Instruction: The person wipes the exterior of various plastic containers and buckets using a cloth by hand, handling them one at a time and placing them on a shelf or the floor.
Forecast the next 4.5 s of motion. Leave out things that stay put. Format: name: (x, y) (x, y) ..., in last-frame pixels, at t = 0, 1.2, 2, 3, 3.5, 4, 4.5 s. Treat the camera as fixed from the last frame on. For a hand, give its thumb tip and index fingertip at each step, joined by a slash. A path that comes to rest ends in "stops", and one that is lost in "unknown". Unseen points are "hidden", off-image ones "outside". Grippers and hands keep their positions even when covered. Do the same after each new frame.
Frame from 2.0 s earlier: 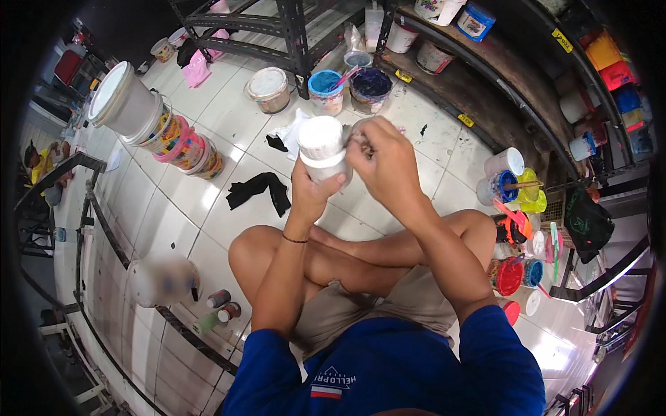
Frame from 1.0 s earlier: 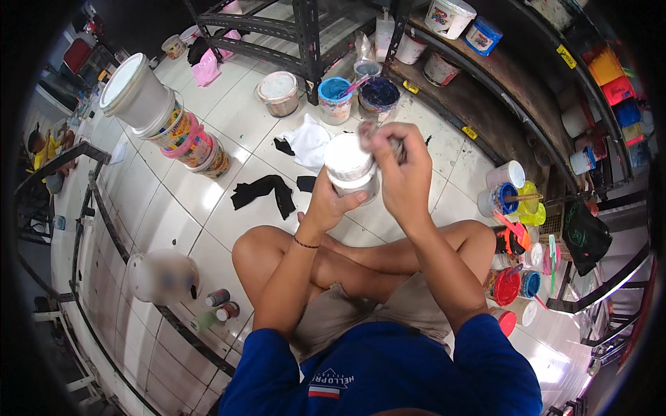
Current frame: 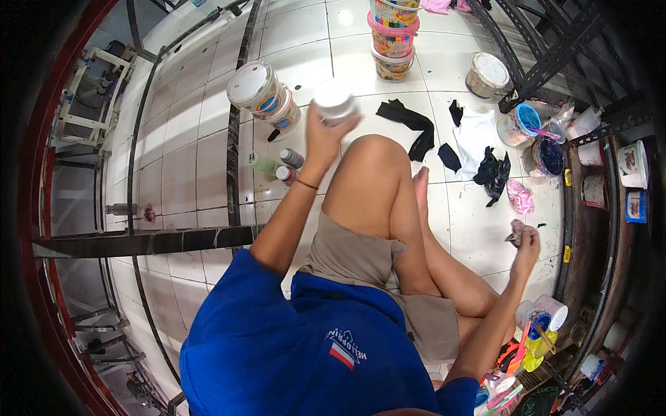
small white lidded jar: (334, 102) (301, 167) hidden hidden hidden hidden hidden
stained gray-brown wiping cloth: (516, 233) (485, 237) (474, 229) stops
left hand: (360, 119)/(337, 99) (317, 167)/(296, 168) (423, 128)/(416, 110) (501, 273)/(501, 266) (499, 271)/(501, 266) (501, 269)/(501, 265) (532, 266)/(533, 255)
right hand: (527, 228)/(522, 228) (493, 229)/(490, 232) (483, 224)/(489, 224) (589, 310)/(594, 315) (589, 311)/(594, 314) (582, 301)/(588, 302) (577, 276)/(587, 279)

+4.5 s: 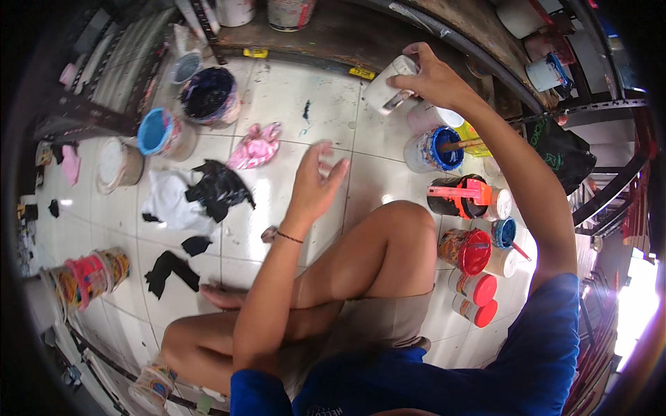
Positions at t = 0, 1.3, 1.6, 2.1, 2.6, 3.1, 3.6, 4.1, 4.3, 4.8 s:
stained gray-brown wiping cloth: (270, 234) (270, 234) (270, 234) (270, 234) (160, 231) (122, 310) (146, 331) (116, 341) (101, 341) (119, 313)
white Aladin jar with black and orange label: (391, 85) (69, 293) (71, 299) (82, 295) (93, 276) (118, 265) (116, 272) (135, 271) (132, 276) (145, 274)
left hand: (345, 165)/(334, 151) (79, 332)/(85, 266) (77, 335)/(90, 265) (87, 329)/(93, 272) (101, 314)/(105, 256) (134, 295)/(127, 248) (122, 307)/(131, 260) (168, 306)/(146, 259) (169, 304)/(141, 268) (184, 304)/(138, 266)

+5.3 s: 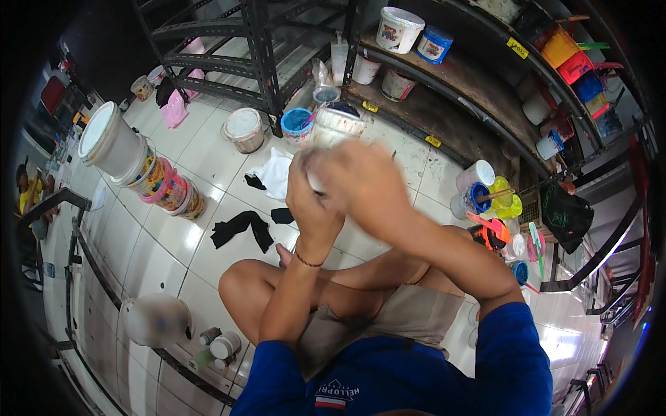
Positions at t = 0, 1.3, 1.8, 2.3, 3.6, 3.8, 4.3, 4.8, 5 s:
stained gray-brown wiping cloth: (316, 172) (356, 151) (364, 144) hidden (377, 178) (363, 197) (327, 142) (349, 136) (351, 169)
white Aladin jar with black and orange label: (335, 138) (333, 176) (330, 150) (338, 136) (334, 149) (327, 148) (291, 137) (316, 151) (315, 157)
left hand: (349, 171)/(309, 146) (303, 164)/(342, 162) (302, 154)/(344, 144) (344, 157)/(339, 139) (354, 174)/(343, 134) (344, 172)/(327, 131) (283, 159)/(299, 146) (311, 164)/(318, 147) (307, 167)/(322, 157)
right hand: (330, 165)/(322, 149) (356, 156)/(354, 147) (363, 138)/(358, 132) (365, 140)/(367, 123) (375, 135)/(367, 120) (358, 161)/(358, 143) (324, 174)/(339, 146) (345, 172)/(354, 153) (358, 185)/(362, 179)

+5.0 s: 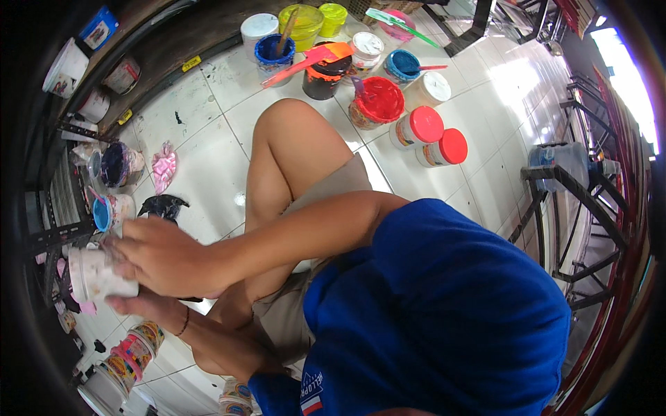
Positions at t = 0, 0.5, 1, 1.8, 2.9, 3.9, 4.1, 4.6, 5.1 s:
stained gray-brown wiping cloth: (114, 248) (156, 219) (123, 271) (100, 183) (151, 172) (209, 223) stops
white Aladin jar with black and orange label: (102, 275) (100, 272) (100, 272) (115, 244) (102, 310) (360, 86) (468, 114) (467, 141) (498, 160)
white jar with red lid: (443, 149) (443, 149) (443, 149) (443, 149) (443, 149) (443, 149) (443, 149) (443, 149) (476, 162)
left hand: (103, 298)/(108, 254) (100, 302)/(92, 251) (122, 305)/(101, 255) (117, 281)/(110, 225) (109, 339)/(101, 289) (201, 208)/(185, 177) (186, 202)/(180, 184) (174, 213)/(173, 205) (167, 222)/(166, 218)
right hand: (117, 270)/(118, 252) (142, 247)/(137, 238) (119, 274)/(98, 276) (95, 223)/(95, 220) (140, 197)/(140, 186) (353, 114)/(359, 70) (457, 113)/(471, 105) (437, 152)/(463, 137) (473, 160)/(497, 159)

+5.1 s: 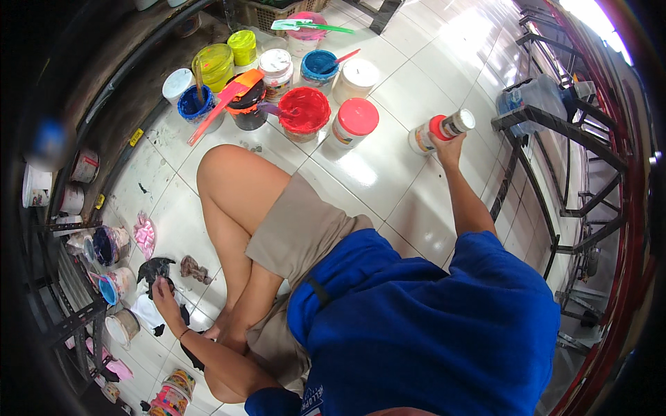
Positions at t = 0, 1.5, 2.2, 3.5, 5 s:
white Aladin jar with black and orange label: (457, 124) (471, 126) hidden hidden hidden
white jar with red lid: (431, 134) (444, 137) (426, 141) (426, 141) hidden
small paint bucket with white lid: hidden hidden hidden (198, 43) (157, 225)
left hand: (162, 279)/(162, 276) (167, 279)/(169, 277) (186, 266)/(188, 263) (170, 270)/(174, 270) (163, 282)/(166, 281)
right hand: (430, 133)/(457, 123) (424, 162)/(428, 138) (216, 74)/(217, 66) (197, 34)/(201, 22) (175, 247)/(166, 217)

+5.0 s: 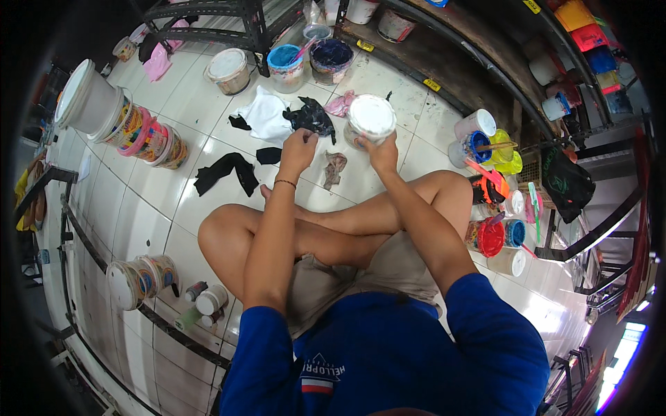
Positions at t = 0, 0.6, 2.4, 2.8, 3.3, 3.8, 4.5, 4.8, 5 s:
stained gray-brown wiping cloth: (334, 170) (385, 108) (359, 147) (376, 154) (396, 128) (347, 130) (381, 117) (366, 151) (403, 134)
small paint bucket with white lid: (369, 122) (364, 121) (370, 137) (368, 137) (370, 133) (371, 138) (375, 135) (379, 138) (368, 135)
left hand: (315, 134)/(310, 135) (327, 134)/(329, 139) (348, 136)/(348, 142) (346, 134)/(344, 141) (367, 149)/(351, 137) (362, 144)/(355, 136) (364, 143)/(357, 150) (361, 142)/(357, 147) (352, 136)/(347, 143)
right hand: (354, 145)/(376, 130) (376, 119)/(378, 113) (373, 143)/(362, 141) (380, 154)/(381, 148) (393, 133)/(397, 132) (357, 125)/(349, 121) (388, 123)/(386, 115) (377, 156)/(377, 149) (402, 138)/(400, 134)

